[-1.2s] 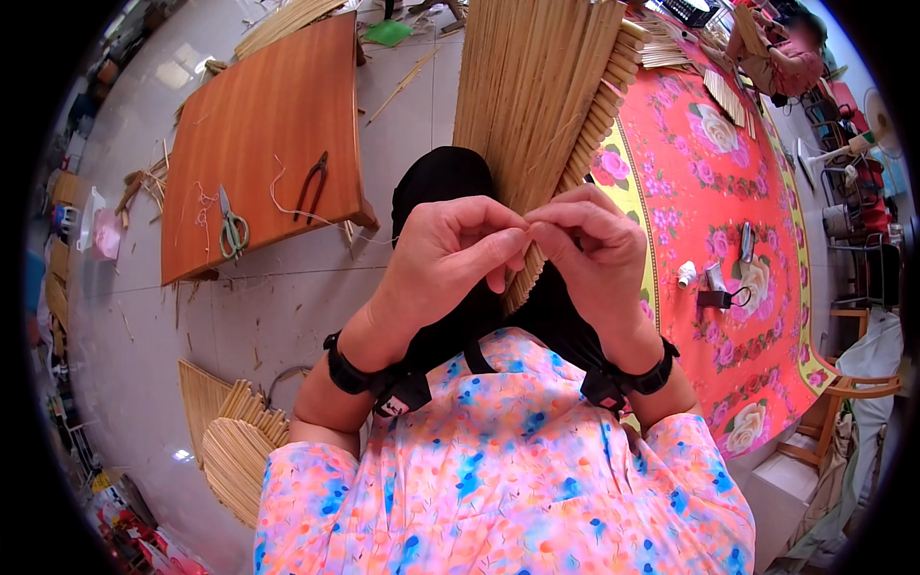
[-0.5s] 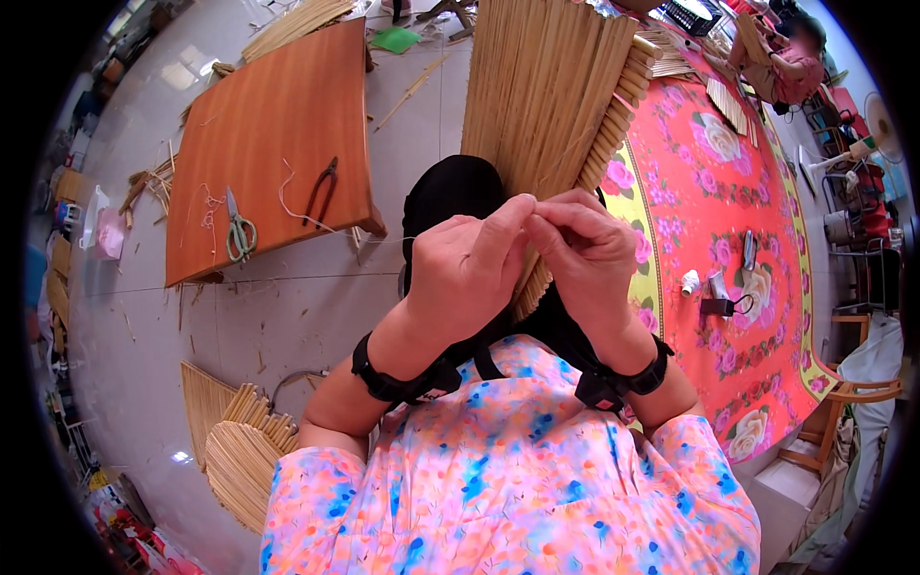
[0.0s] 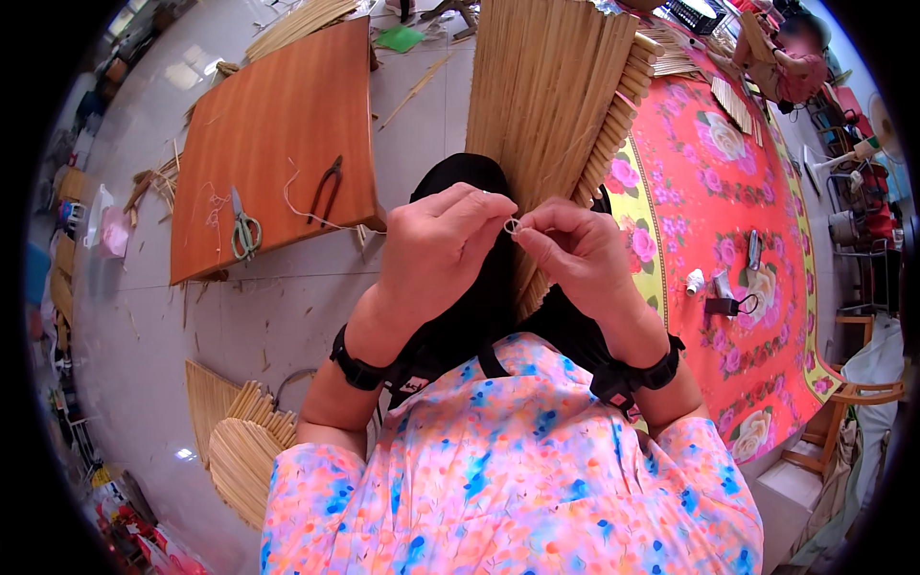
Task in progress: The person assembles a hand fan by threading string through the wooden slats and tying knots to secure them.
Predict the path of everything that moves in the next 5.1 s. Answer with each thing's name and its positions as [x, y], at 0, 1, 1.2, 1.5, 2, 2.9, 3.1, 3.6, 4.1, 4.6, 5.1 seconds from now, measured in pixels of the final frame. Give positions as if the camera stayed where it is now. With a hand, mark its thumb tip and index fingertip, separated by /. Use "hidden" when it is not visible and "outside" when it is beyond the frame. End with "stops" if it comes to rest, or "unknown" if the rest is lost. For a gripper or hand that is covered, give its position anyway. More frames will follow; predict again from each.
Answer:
thin white string: [372, 231] [380, 228] [381, 226] [382, 228] [379, 227] [391, 223] [394, 219] stops
left hand: [498, 214]/[503, 205] [512, 237]/[515, 230] [503, 236]/[513, 232] [506, 235]/[513, 230] [496, 215]/[503, 208] [533, 219]/[529, 220] [535, 219]/[531, 215] [527, 218]/[524, 216] [529, 217]/[524, 216] [521, 214]/[526, 217] [521, 210]/[527, 206]
right hand: [520, 232]/[520, 235] [527, 244]/[526, 248] [526, 245]/[525, 250] [526, 246]/[524, 250] [525, 234]/[530, 216] [548, 213]/[546, 207] [551, 212]/[548, 208] [545, 220]/[545, 218] [545, 220]/[547, 216] [543, 225]/[543, 224] [542, 225]/[544, 228]

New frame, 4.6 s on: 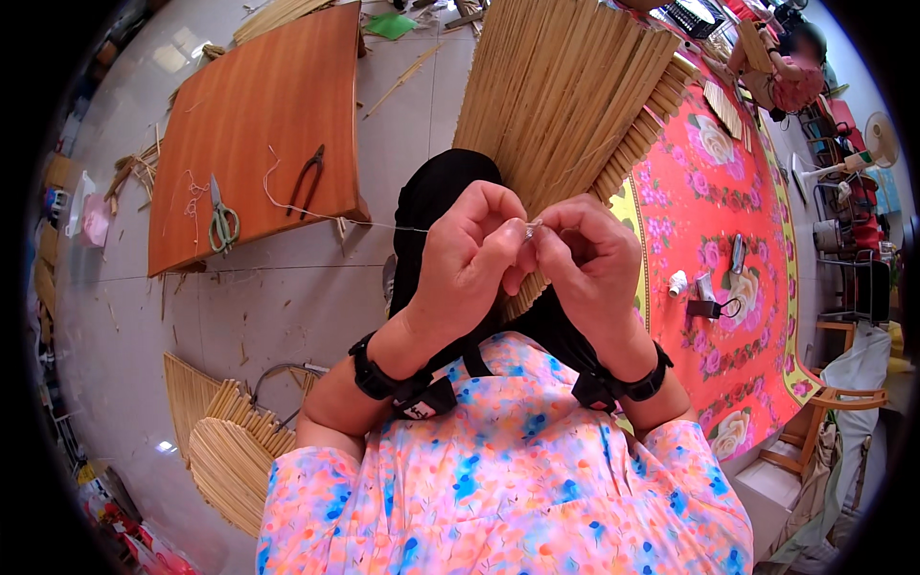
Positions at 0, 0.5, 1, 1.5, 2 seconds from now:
thin white string: [385, 226] [385, 225] [384, 228] [398, 210] [371, 210]
left hand: [516, 218]/[521, 221] [517, 214]/[523, 210] [520, 222]/[521, 227] [555, 164]/[556, 168] [509, 158]/[514, 164]
right hand: [537, 230]/[538, 229] [537, 230]/[538, 233] [556, 225]/[562, 225] [651, 159]/[659, 140] [608, 161]/[605, 149]

